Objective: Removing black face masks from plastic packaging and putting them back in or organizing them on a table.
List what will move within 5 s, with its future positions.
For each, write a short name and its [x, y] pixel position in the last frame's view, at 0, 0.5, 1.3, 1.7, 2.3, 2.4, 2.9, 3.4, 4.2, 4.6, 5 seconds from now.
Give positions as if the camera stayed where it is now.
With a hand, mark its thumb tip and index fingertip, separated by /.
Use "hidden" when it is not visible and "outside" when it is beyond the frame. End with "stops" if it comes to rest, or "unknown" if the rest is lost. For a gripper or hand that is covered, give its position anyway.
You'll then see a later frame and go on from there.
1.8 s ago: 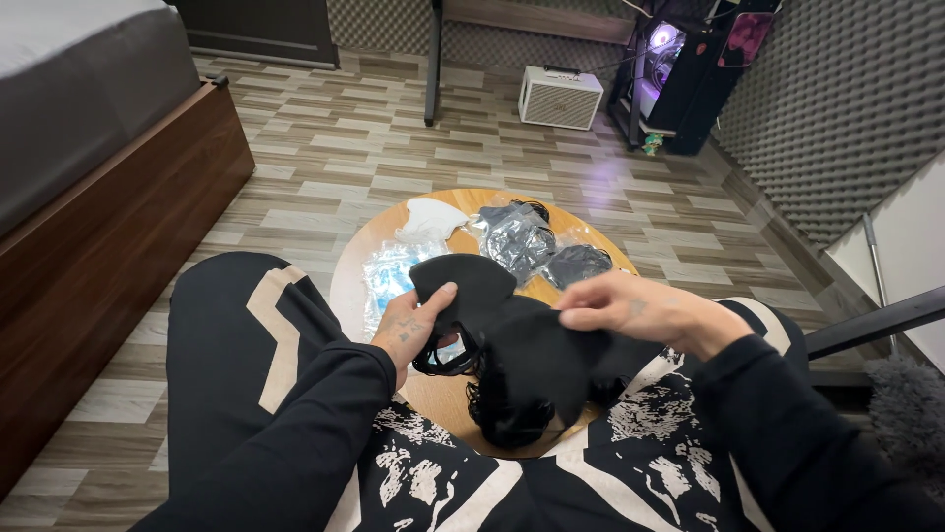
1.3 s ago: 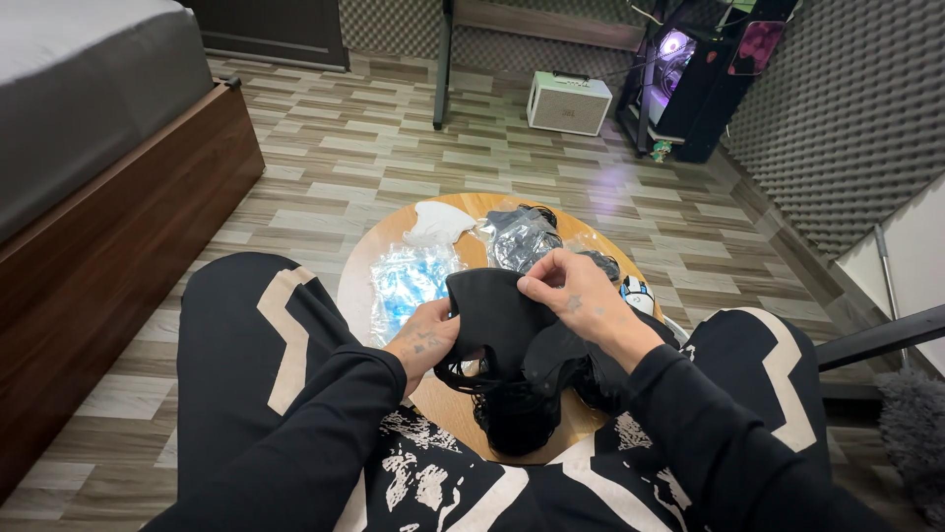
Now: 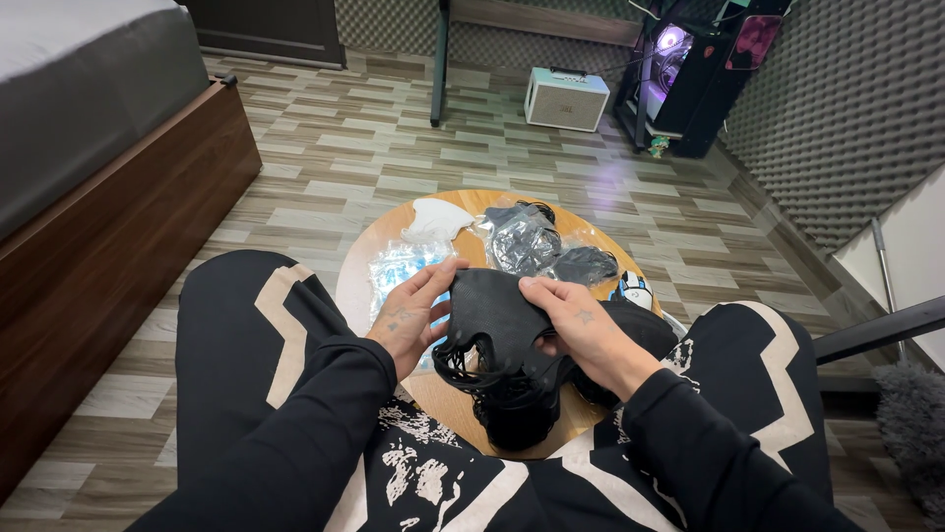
stack of black face masks: [493, 315] [492, 309] [461, 290] [462, 290] [451, 277] [457, 279] [486, 308] [496, 314] [495, 316] [494, 313] [502, 317]
black face mask: hidden hidden [528, 338] [538, 327] [499, 313] [493, 308] [492, 311] [496, 316] hidden hidden hidden
left hand: [454, 260]/[468, 265] [447, 250]/[461, 269] [459, 278]/[453, 296] [458, 279]/[452, 295] [472, 278]/[468, 296] [471, 284]/[469, 302] [488, 286]/[487, 314] [483, 283]/[486, 310] [454, 259]/[469, 267] [451, 254]/[466, 264] [501, 302]/[503, 318]
right hand: [520, 286]/[506, 298] [524, 280]/[509, 289] [551, 338]/[565, 310] [566, 306]/[571, 301] [515, 277]/[513, 272] [511, 277]/[514, 270] [518, 278]/[526, 279] [515, 269]/[516, 280] [518, 287]/[503, 309] [520, 284]/[507, 304] [517, 276]/[509, 279]

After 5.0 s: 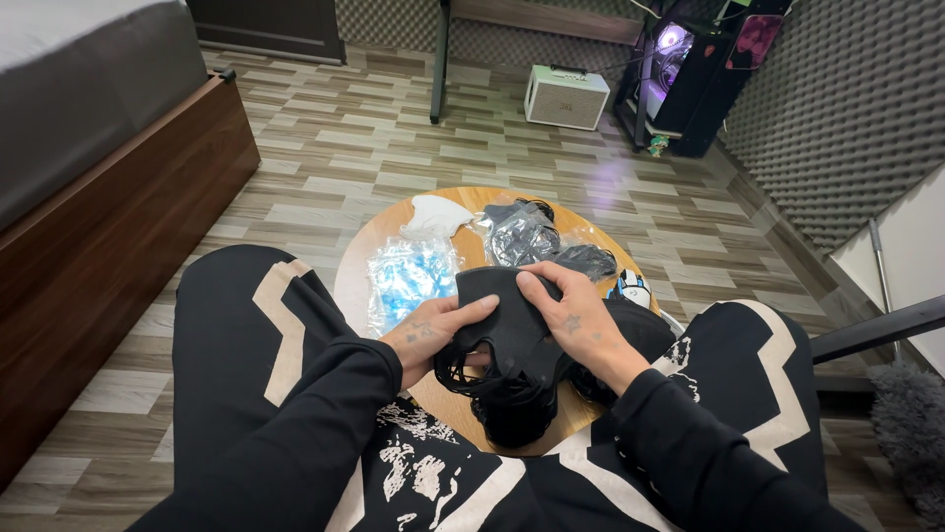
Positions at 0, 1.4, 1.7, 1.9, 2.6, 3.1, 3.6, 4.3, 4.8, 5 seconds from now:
stack of black face masks: [502, 315] [471, 296] [468, 294] [466, 291] [460, 286] [477, 306] [491, 310] [491, 310] [505, 313] [504, 302]
black face mask: hidden [525, 344] [538, 332] [547, 328] [484, 304] [483, 306] [493, 312] hidden hidden hidden
left hand: [501, 300]/[503, 316] [467, 281]/[455, 292] [465, 281]/[451, 289] [463, 279]/[449, 289] [474, 282]/[465, 292] [481, 290]/[475, 301] [480, 276]/[477, 287] [450, 250]/[465, 256] [499, 297]/[493, 288] [484, 279]/[479, 275]
right hand: [517, 274]/[510, 276] [551, 325]/[560, 317] [567, 303]/[567, 299] [577, 300]/[577, 295] [511, 278]/[517, 276] [512, 276]/[521, 279] [504, 274]/[514, 271] [507, 276]/[497, 300] [507, 286]/[506, 289] [515, 257]/[512, 257]

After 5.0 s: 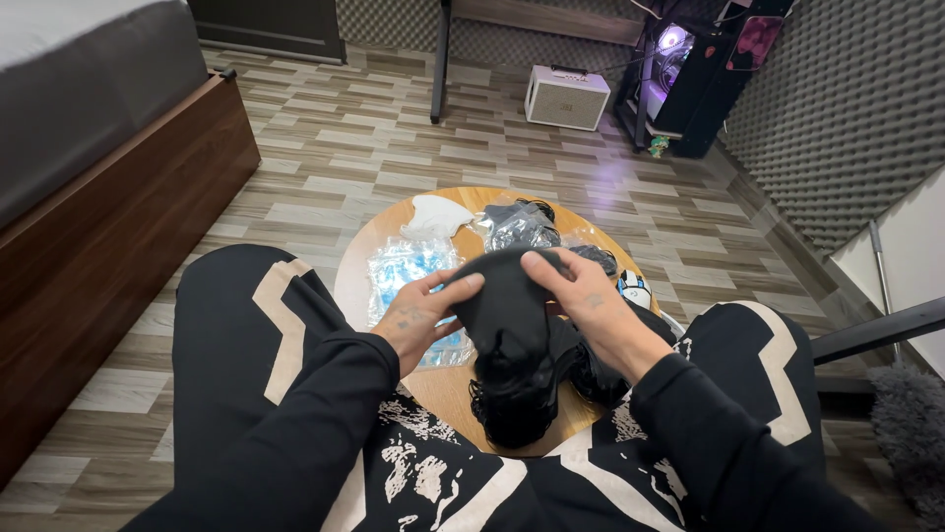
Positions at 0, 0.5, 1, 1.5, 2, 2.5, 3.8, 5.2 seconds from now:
stack of black face masks: [505, 303] [547, 290] [566, 301] [561, 311] [558, 318] [557, 317] [517, 302] [540, 301]
clear plastic bag: [412, 281] [412, 281] [412, 281] [412, 281] [453, 279] [472, 272] [556, 251] [512, 269]
left hand: [485, 280]/[480, 276] [460, 252]/[448, 266] [407, 293]/[361, 295] [414, 306]/[394, 314] [410, 271]/[385, 277] [419, 265]/[404, 255] [443, 273]/[430, 233] [476, 227]/[471, 246]
right hand: [517, 258]/[513, 258] [547, 263]/[554, 264] [578, 281]/[574, 294] [569, 285]/[567, 300] [568, 290]/[565, 302] [567, 290]/[564, 303] [537, 274]/[513, 292] [546, 273]/[542, 268]

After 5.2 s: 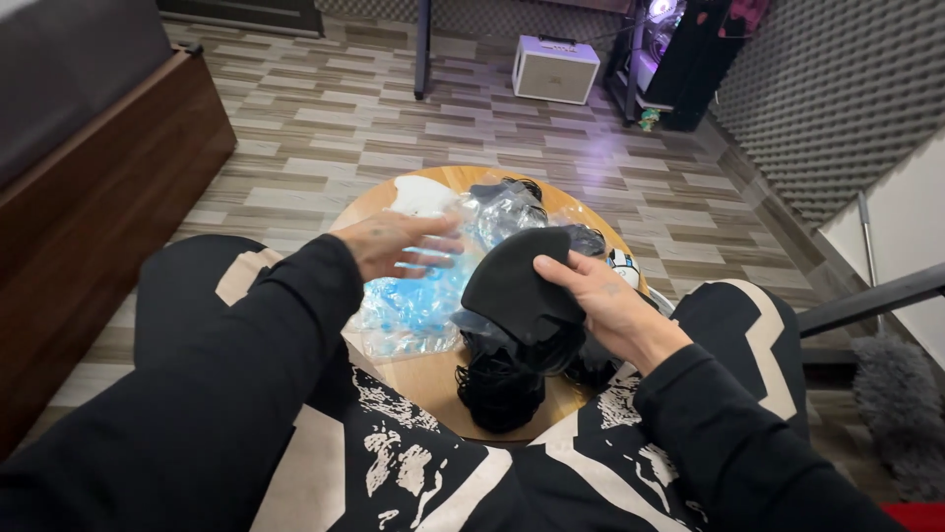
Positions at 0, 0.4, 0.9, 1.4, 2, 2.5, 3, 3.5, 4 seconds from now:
stack of black face masks: [521, 290] [582, 235] [560, 249] [525, 287] [526, 278] [509, 276] [467, 233] [505, 271] [520, 266]
clear plastic bag: [470, 273] [485, 270] [505, 279] [509, 287] [513, 277] [506, 272] [461, 234] [505, 271] [515, 264]
left hand: [452, 214]/[450, 232] [479, 238]/[471, 229] [515, 255]/[513, 239] [508, 260]/[511, 240] [488, 250]/[477, 234] [511, 267]/[500, 265] [472, 229]/[453, 227] [471, 229]/[458, 247] [489, 263]/[484, 265]
right hand: [525, 261]/[523, 255] [589, 208]/[590, 206] [548, 231]/[545, 224] [534, 288]/[532, 287] [548, 273]/[545, 273] [532, 265]/[534, 277] [587, 250]/[571, 264] [535, 270]/[535, 274] [554, 277]/[552, 291]

